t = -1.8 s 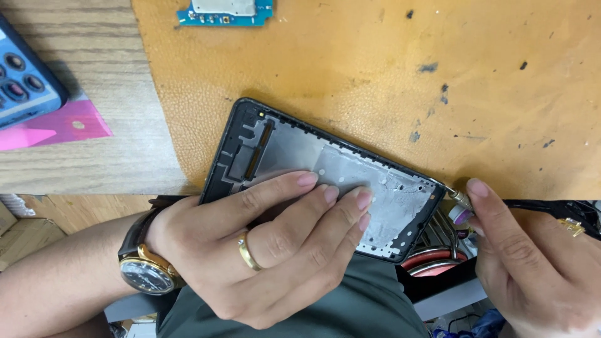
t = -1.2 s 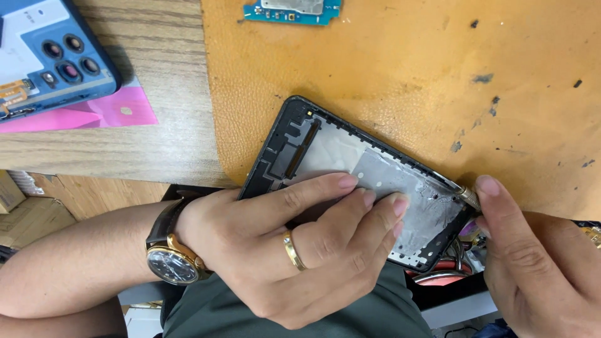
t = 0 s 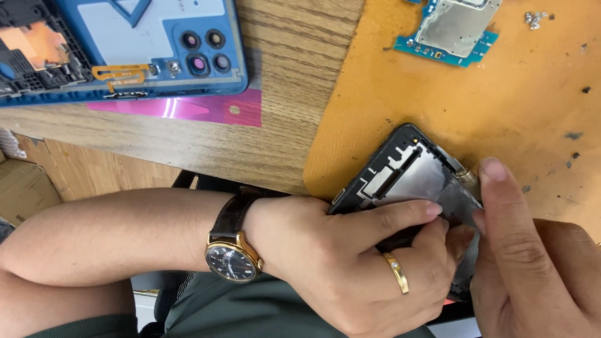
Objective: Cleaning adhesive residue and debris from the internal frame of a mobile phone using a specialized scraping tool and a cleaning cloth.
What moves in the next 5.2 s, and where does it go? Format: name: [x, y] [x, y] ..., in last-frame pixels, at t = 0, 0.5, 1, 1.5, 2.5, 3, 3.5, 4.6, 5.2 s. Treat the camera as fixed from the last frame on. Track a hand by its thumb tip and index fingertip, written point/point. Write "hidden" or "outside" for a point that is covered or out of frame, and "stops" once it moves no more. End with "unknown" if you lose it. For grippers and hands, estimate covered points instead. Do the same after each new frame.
black and silver phone frame: [418, 195] [410, 196] [414, 195] [415, 198] [409, 306] [398, 255] [387, 232] [379, 223] [379, 223]
green-handled scraping tool: [470, 180] [467, 179] [465, 177] [470, 182] [513, 200] [499, 180] hidden [458, 169] [467, 184]
left hand: [448, 294]/[447, 242] [429, 288]/[432, 244] [429, 292]/[427, 251] [431, 288]/[437, 247] outside [360, 299]/[406, 284] [354, 280]/[393, 264] [343, 271]/[379, 255] [341, 271]/[378, 253]
right hand: [498, 203]/[494, 169] [497, 201]/[490, 167] [491, 198]/[492, 164] [492, 203]/[493, 166] [546, 245]/[538, 190] [523, 210]/[582, 200] unknown

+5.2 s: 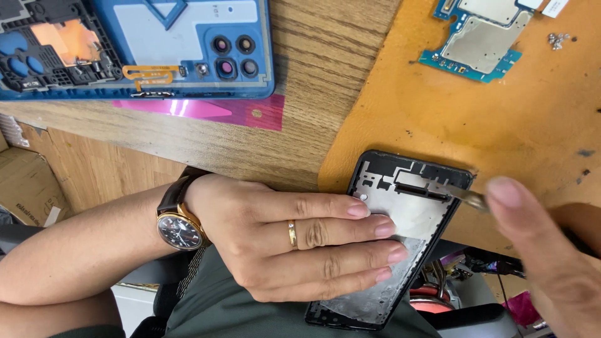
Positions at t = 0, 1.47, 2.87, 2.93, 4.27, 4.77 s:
black and silver phone frame: [392, 238] [398, 237] [386, 248] [384, 250] [359, 255] [350, 259]
green-handled scraping tool: [478, 201] [502, 191] [469, 184] [465, 184] hidden hidden
left hand: [352, 286]/[389, 269] [353, 281]/[392, 267] [354, 293]/[387, 277] [348, 296]/[385, 278] [326, 303]/[360, 286] [311, 310]/[351, 290]
right hand: [494, 160]/[528, 212] [498, 180]/[525, 215] [483, 219]/[523, 209] [476, 223]/[511, 200] unknown

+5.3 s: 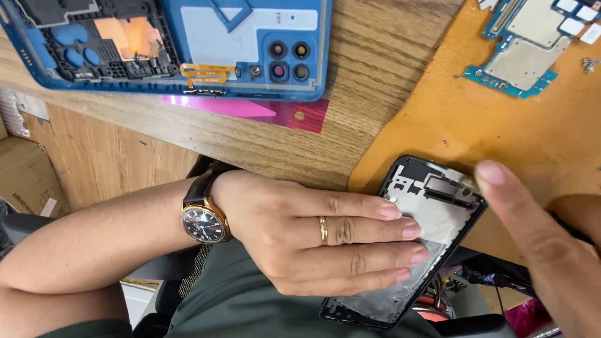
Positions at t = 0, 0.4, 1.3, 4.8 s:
black and silver phone frame: [408, 242] [418, 237] [424, 238] [400, 252]
green-handled scraping tool: [471, 182] [487, 183] [525, 207] hidden
left hand: [374, 284]/[412, 271] [381, 281]/[421, 265] [388, 272]/[419, 264] [366, 291]/[400, 281]
right hand: [479, 238]/[476, 172] [449, 208]/[442, 127] [531, 268]/[529, 187] unknown

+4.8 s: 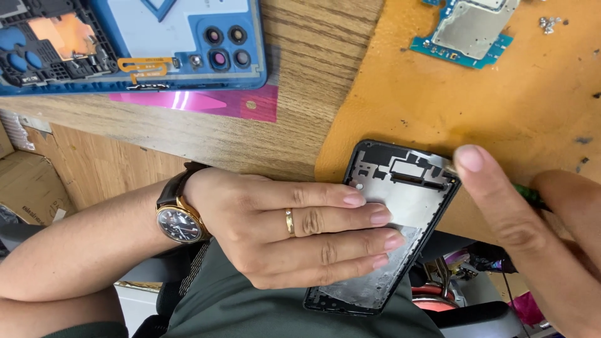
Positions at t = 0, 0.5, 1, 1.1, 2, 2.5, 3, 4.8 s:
black and silver phone frame: [385, 227] [384, 230] [392, 237] [400, 257] outside [554, 287] [540, 267] [467, 234]
green-handled scraping tool: hidden hidden [448, 176] outside outside outside [600, 261] hidden
left hand: [351, 269]/[387, 257] [353, 274]/[388, 258] [359, 285]/[399, 269] [365, 311]/[407, 292] outside outside/[570, 318] [536, 320]/[551, 294] [470, 316]/[491, 275]

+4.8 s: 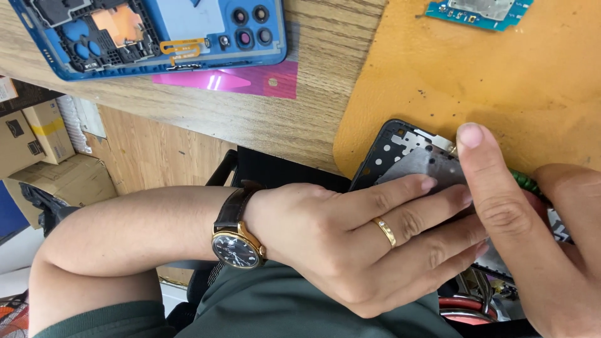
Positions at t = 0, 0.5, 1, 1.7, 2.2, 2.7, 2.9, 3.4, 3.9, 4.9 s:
black and silver phone frame: [455, 188] [446, 183] [442, 190] [449, 196] [419, 188] [456, 217] [524, 248] [537, 282] [475, 270] [455, 241]
green-handled scraping tool: hidden hidden [460, 143] [449, 125] [459, 105] [475, 74] outside outside [591, 295] [565, 278]
left hand: [453, 266]/[482, 232] [438, 263]/[477, 235] [429, 265]/[460, 237] [414, 265]/[446, 241] [391, 266]/[434, 240] [447, 292]/[485, 275] [498, 304]/[535, 292] outside [515, 301]/[544, 275] [492, 300]/[501, 261]

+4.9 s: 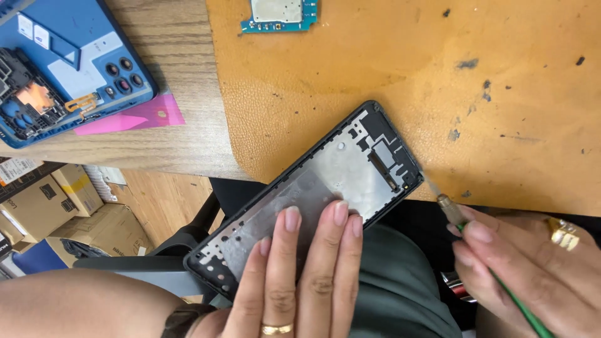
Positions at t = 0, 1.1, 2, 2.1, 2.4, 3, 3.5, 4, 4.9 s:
black and silver phone frame: [305, 202] [292, 193] [276, 185] [276, 185] [274, 184] [268, 184] [268, 182] [272, 180] [275, 180]
green-handled scraping tool: [460, 223] [438, 218] [423, 213] [425, 215] [425, 213] [419, 206] [419, 190] [413, 197] [407, 180]
left hand: [345, 254]/[354, 214] [321, 251]/[342, 201] [306, 243]/[324, 196] [304, 242]/[326, 196] [302, 246]/[325, 197] [292, 243]/[317, 194] [294, 243]/[320, 193] [296, 240]/[321, 193] [297, 234]/[320, 196]
right hand: [456, 246]/[469, 228] [437, 241]/[446, 231] [419, 236]/[431, 228] [422, 238]/[431, 229] [423, 233]/[435, 224] [419, 226]/[424, 216] [420, 218]/[429, 203] [411, 213]/[417, 205] [410, 206]/[412, 192]

